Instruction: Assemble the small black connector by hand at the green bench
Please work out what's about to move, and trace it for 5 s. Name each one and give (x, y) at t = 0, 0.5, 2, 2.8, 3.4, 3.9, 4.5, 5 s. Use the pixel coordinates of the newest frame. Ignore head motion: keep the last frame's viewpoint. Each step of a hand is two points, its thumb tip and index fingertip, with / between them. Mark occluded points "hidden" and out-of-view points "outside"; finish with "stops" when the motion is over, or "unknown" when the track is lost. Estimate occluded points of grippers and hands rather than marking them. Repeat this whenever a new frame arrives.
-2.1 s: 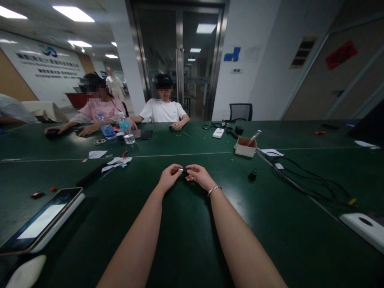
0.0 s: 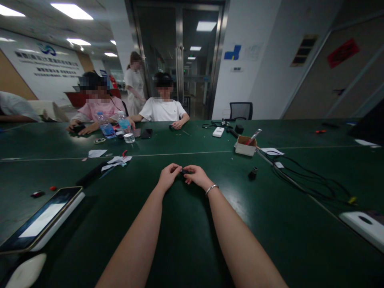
small black connector: (185, 172) (185, 172) (185, 172) (184, 172) (180, 174) (141, 180) (127, 185) (111, 189)
small black connector: (253, 174) (253, 174) (253, 174) (253, 174) (253, 174) (253, 174) (184, 171) (187, 171)
left hand: (181, 167)/(181, 169) (181, 167)/(181, 168) (180, 167)/(180, 163) (181, 167)/(180, 167) (178, 164)/(179, 166) (144, 170)/(144, 173) (128, 180)/(128, 179) (113, 184)/(110, 184)

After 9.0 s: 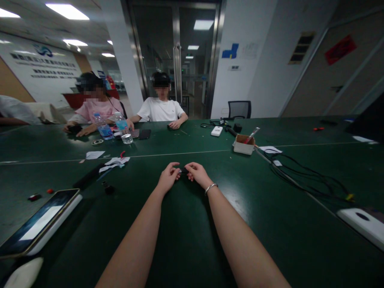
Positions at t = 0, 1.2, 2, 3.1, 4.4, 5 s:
left hand: (180, 169)/(180, 164) (177, 167)/(178, 166) (179, 170)/(179, 164) (179, 168)/(180, 165) (179, 166)/(179, 173) (180, 170)/(178, 165)

